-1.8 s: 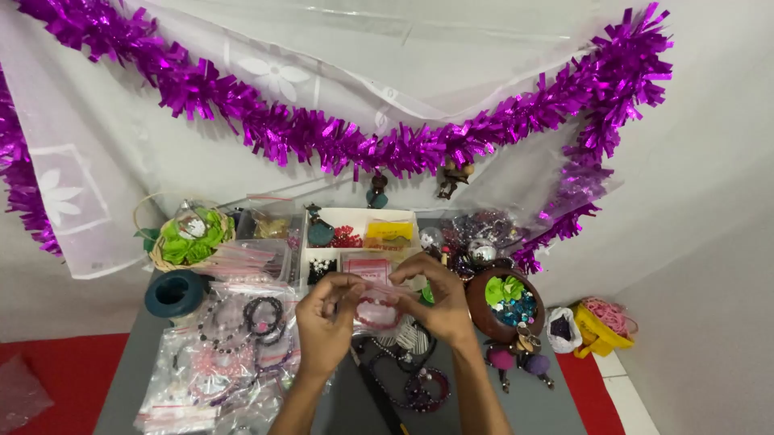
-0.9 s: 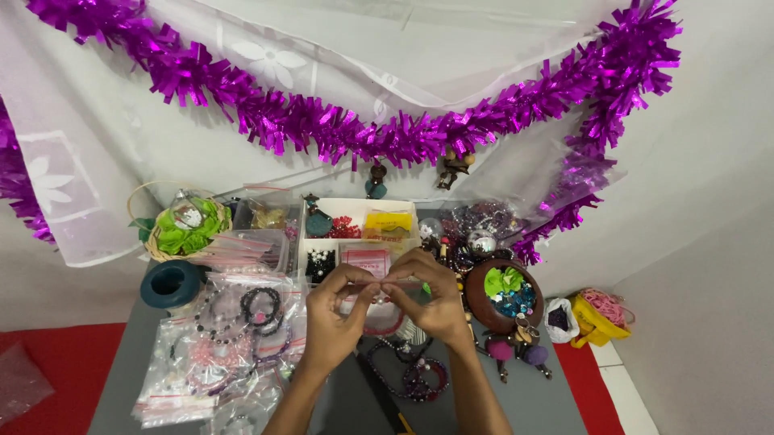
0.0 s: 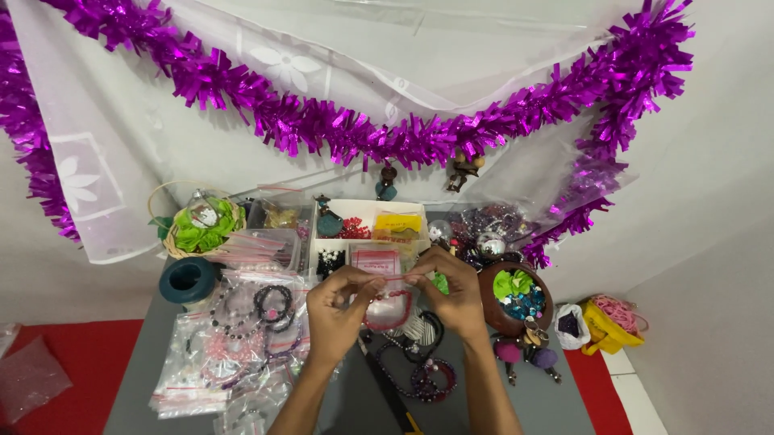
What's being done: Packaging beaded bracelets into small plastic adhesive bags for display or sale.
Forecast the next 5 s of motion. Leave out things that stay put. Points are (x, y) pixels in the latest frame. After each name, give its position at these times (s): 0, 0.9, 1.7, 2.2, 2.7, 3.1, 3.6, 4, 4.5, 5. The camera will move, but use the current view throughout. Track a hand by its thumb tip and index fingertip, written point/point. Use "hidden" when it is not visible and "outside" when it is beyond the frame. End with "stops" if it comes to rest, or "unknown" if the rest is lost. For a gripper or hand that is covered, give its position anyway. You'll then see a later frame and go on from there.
red bead bracelet in clear bag: (386, 307) (380, 291) (357, 273) (357, 276) (370, 284) (378, 288) (394, 287) (387, 267) (379, 274) (305, 324)
left hand: (381, 284)/(378, 279) (378, 281)/(378, 265) (325, 265)/(329, 251) (329, 264)/(327, 249) (355, 271)/(354, 253) (371, 289)/(376, 269) (360, 268)/(365, 267) (362, 275)/(355, 252) (389, 295)/(373, 244) (300, 296)/(304, 288)
right hand: (407, 274)/(406, 278) (394, 273)/(397, 265) (393, 283)/(390, 277) (396, 277)/(392, 267) (395, 280)/(394, 277) (400, 279)/(397, 269) (431, 266)/(429, 274) (443, 247)/(433, 269) (405, 277)/(399, 270) (409, 275)/(407, 259)

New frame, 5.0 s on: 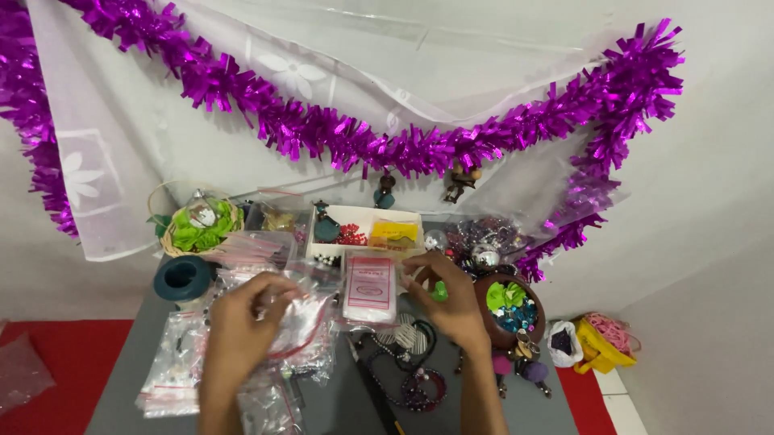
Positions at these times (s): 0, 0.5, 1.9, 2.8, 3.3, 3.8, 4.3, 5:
red bead bracelet in clear bag: (299, 326) (247, 317) stops
pack of zip bags with pink label: (369, 289) (369, 289) (378, 278) (367, 275) (359, 276) (364, 284) (372, 270) (403, 258)
single clear zip bag: hidden hidden hidden hidden hidden (408, 297) (445, 344) (431, 317)
left hand: (295, 299)/(300, 290) (225, 295)/(216, 287) (356, 272)/(382, 308) (355, 271)/(366, 286) (352, 273)/(365, 294) (354, 276)/(369, 288) (349, 291)/(370, 285) (367, 295)/(367, 286)
right hand: (404, 282)/(403, 266) (388, 333)/(388, 308) (399, 275)/(392, 275) (383, 289)/(382, 286) (381, 291)/(377, 285) (407, 279)/(396, 271) (427, 287)/(409, 289) (421, 262)/(428, 285)

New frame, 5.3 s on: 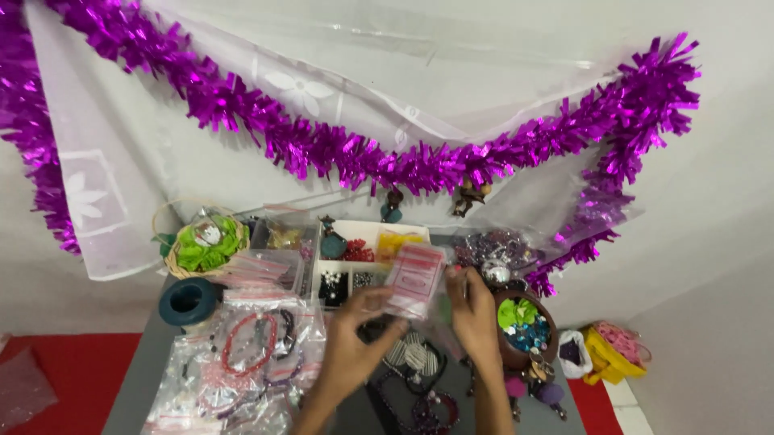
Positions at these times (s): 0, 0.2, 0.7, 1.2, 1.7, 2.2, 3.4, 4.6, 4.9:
single clear zip bag: (443, 329) (424, 332) (365, 320) (345, 306) (362, 319) (372, 314) (389, 294) (389, 299) (380, 307)
left hand: (405, 325)/(395, 292) (427, 350)/(417, 305) (357, 313)/(358, 310) (326, 289)/(329, 292) (367, 303)/(364, 311) (376, 315)/(367, 290) (367, 310)/(361, 317) (362, 309)/(363, 299) (370, 311)/(363, 304)
right hand: (451, 272)/(447, 288) (444, 278)/(440, 290) (436, 272)/(445, 285) (416, 286)/(443, 256) (360, 354)/(362, 341) (376, 331)/(375, 314) (405, 302)/(398, 304) (425, 315)/(425, 287) (423, 321)/(415, 295)

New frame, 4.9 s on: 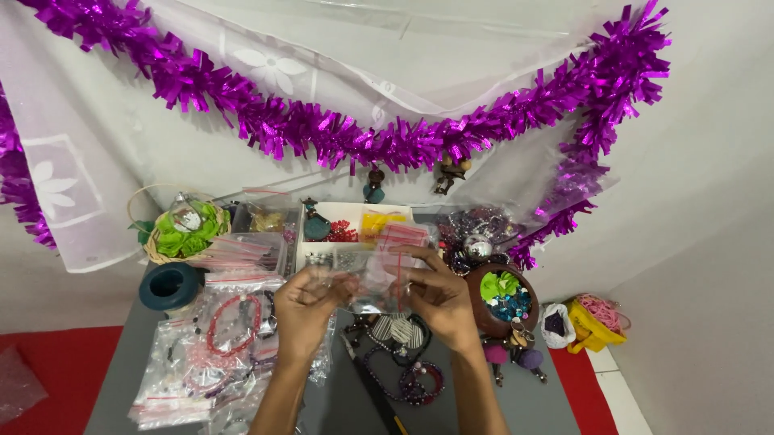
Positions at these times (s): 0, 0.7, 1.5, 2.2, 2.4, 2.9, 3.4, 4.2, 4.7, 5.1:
single clear zip bag: (360, 282) (356, 275) (340, 289) (339, 284) (337, 284) (340, 288) (340, 287) (344, 290) (358, 303) (371, 304)
purple bead bracelet: hidden hidden hidden hidden hidden hidden hidden (412, 343) (409, 275) (406, 277)
black bracelet: (410, 341) hidden hidden (418, 326) (416, 326) (409, 291) (394, 331) (395, 337) stops
left hand: (351, 287)/(344, 280) (375, 327)/(340, 241) (359, 310)/(336, 253) (357, 311)/(329, 243) (354, 308)/(326, 242) (361, 319)/(332, 248) (357, 314)/(334, 249) (362, 316)/(338, 248) (374, 329)/(358, 262) (391, 332)/(373, 261)
right hand: (403, 293)/(394, 267) (388, 296)/(383, 261) (396, 360)/(384, 346) (407, 366)/(413, 357) (409, 344)/(415, 351) (424, 286)/(418, 277) (416, 308)/(405, 302) (412, 349)/(424, 347) (416, 290)/(412, 269) (419, 284)/(425, 262)

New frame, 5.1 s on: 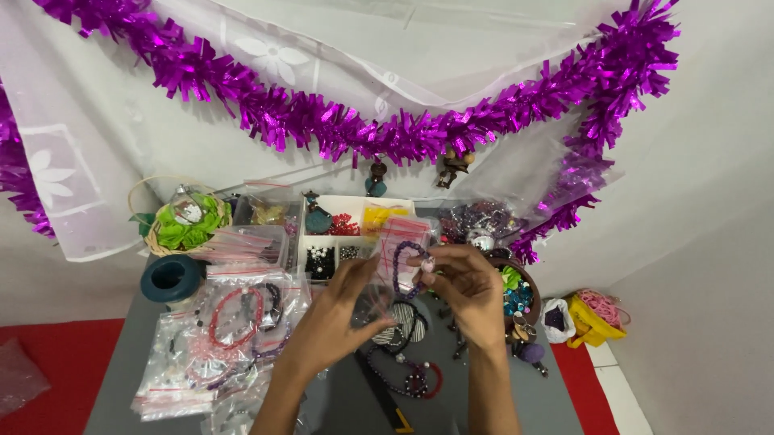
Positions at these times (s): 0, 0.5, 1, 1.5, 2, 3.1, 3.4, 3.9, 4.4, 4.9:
single clear zip bag: (374, 296) (373, 296) (369, 296) (371, 300) (373, 301) (365, 317) (367, 313) (367, 316) (375, 312) (384, 311)
purple bead bracelet: (410, 269) (396, 274) (388, 279) (388, 285) (389, 288) (395, 282) (396, 285) (388, 297) (388, 293) (394, 285)
left hand: (394, 325)/(376, 254) (397, 320)/(374, 248) (390, 316)/(367, 243) (390, 324)/(369, 248) (391, 326)/(375, 252) (383, 307)/(374, 264) (379, 308)/(373, 266) (381, 314)/(376, 269) (389, 311)/(374, 279) (388, 309)/(381, 280)
right hand: (423, 276)/(429, 254) (409, 287)/(416, 263) (411, 285)/(412, 266) (412, 291)/(406, 273) (410, 288)/(405, 268) (420, 283)/(411, 262) (423, 293)/(411, 260) (413, 289)/(404, 278) (405, 281)/(404, 271) (414, 268)/(414, 257)

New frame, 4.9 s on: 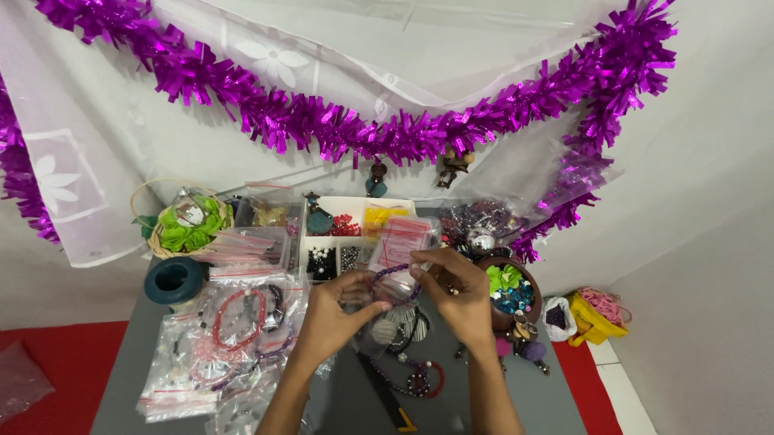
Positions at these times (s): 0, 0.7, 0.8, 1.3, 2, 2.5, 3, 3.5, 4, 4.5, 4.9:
single clear zip bag: (385, 312) (384, 313) (385, 313) (389, 311) (397, 293) (388, 283) (397, 273) (386, 300) (353, 267) (351, 274) (357, 275)
purple bead bracelet: (394, 286) (381, 300) (381, 302) (385, 314) (398, 304) (383, 298) (397, 286) (384, 313) (357, 286) stops
left hand: (388, 310)/(382, 281) (389, 310)/(385, 279) (389, 309)/(385, 281) (386, 306)/(380, 280) (382, 334)/(388, 286) (373, 322)/(378, 311) (387, 334)/(387, 270) (402, 322)/(398, 299) (375, 284)/(362, 272) (367, 276)/(360, 268) (358, 269)/(356, 260)
right hand: (413, 270)/(413, 259) (396, 283)/(398, 278) (395, 284)/(395, 278) (394, 288)/(392, 285) (419, 288)/(412, 284) (422, 264)/(420, 262) (425, 266)/(425, 264) (410, 273)/(410, 259) (390, 299)/(390, 297) (379, 307)/(378, 305) (379, 312)/(381, 306)

